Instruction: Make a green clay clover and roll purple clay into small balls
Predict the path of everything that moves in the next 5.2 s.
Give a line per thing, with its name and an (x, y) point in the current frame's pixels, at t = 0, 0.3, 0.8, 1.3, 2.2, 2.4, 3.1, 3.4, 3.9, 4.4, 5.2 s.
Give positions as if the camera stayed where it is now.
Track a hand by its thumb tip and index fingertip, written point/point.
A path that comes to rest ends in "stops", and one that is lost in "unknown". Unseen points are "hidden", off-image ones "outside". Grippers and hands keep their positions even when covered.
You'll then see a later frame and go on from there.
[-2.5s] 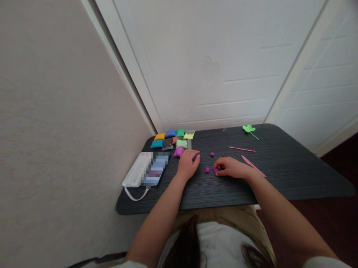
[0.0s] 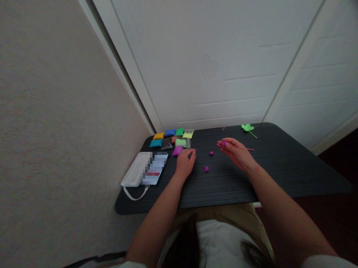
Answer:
right hand: (227, 143)/(223, 140) (226, 143)/(222, 143) (230, 140)/(223, 144) (225, 144)/(226, 145) (228, 142)/(224, 140) (228, 142)/(224, 140) (226, 144)/(223, 141) (227, 143)/(226, 146) (231, 140)/(225, 144) (223, 149)/(224, 142) (231, 140)/(224, 148)

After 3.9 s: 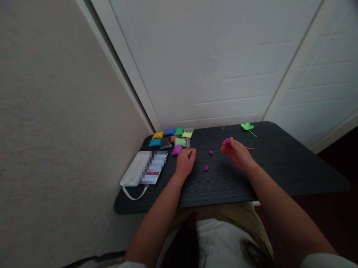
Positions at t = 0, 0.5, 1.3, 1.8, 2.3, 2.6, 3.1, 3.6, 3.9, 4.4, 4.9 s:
small purple clay piece: (228, 141) (223, 143) (226, 143) (223, 142) (222, 145) (220, 146) (219, 147) (219, 150) (223, 146) stops
right hand: (231, 139)/(225, 143) (222, 148)/(223, 141) (230, 139)/(223, 147) (225, 142)/(220, 143) (220, 149)/(222, 144) (219, 149)/(217, 144) (221, 146)/(215, 145) (217, 156)/(219, 149) (227, 141)/(220, 149) (223, 144)/(218, 142) (221, 146)/(222, 144)

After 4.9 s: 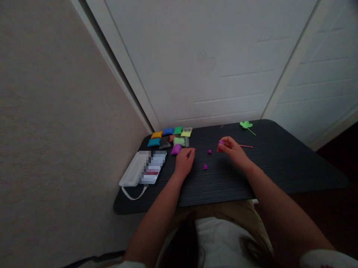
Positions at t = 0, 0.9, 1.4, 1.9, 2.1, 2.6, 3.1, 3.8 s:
small purple clay piece: (222, 142) (219, 143) (219, 148) (218, 147) (217, 148) (217, 147) (216, 146) (219, 144)
right hand: (220, 145)/(220, 143) (222, 142)/(216, 144) (215, 152)/(218, 148) (216, 150)/(218, 149) (215, 152)/(218, 147) (216, 150)/(217, 150) (216, 150)/(215, 145) (220, 145)/(215, 141)

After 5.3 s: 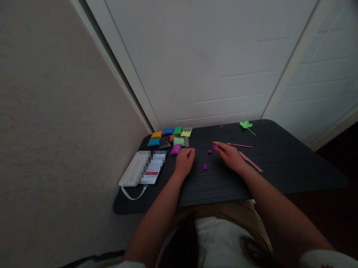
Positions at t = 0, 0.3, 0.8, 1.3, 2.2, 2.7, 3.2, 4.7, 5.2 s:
small purple clay piece: (216, 147) (218, 145) (219, 144) (219, 144) (194, 168) (199, 173) (206, 179) (213, 182) (209, 181)
left hand: (194, 151)/(196, 150) (194, 151)/(196, 150) (194, 151)/(196, 150) (194, 151)/(196, 150) (185, 151)/(200, 141) (206, 154)/(198, 139) (194, 150)/(200, 139) (204, 155)/(205, 141) (196, 148)/(196, 136)
right hand: (216, 149)/(213, 143) (219, 146)/(215, 140) (218, 146)/(218, 147) (220, 144)/(217, 147) (198, 175)/(192, 164) (177, 182)/(174, 155) (240, 179)/(216, 141) (248, 174)/(226, 134) (246, 201)/(228, 144)

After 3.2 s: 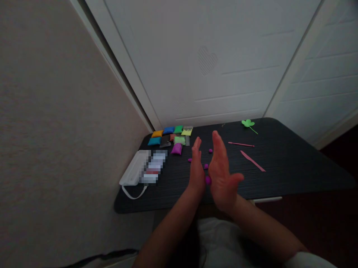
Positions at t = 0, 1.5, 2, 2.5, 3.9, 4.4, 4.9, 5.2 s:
small purple clay piece: (208, 180) (215, 183) (211, 182) (212, 182) stops
left hand: (195, 149)/(201, 139) (205, 154)/(206, 141) (197, 147)/(197, 135) (198, 147)/(198, 135) (200, 151)/(204, 138) (195, 149)/(201, 136) (193, 151)/(205, 136) (198, 150)/(207, 136)
right hand: (243, 181)/(218, 140) (252, 176)/(229, 133) (251, 206)/(231, 144) (256, 202)/(229, 142) (244, 183)/(223, 143) (243, 190)/(222, 144) (240, 178)/(219, 143) (241, 179)/(219, 143)

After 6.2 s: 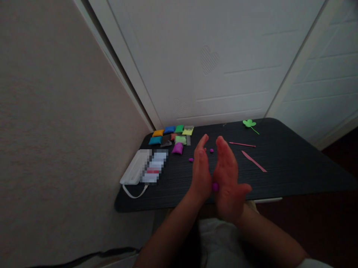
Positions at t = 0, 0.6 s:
right hand: (250, 191)/(223, 145) (255, 197)/(229, 147)

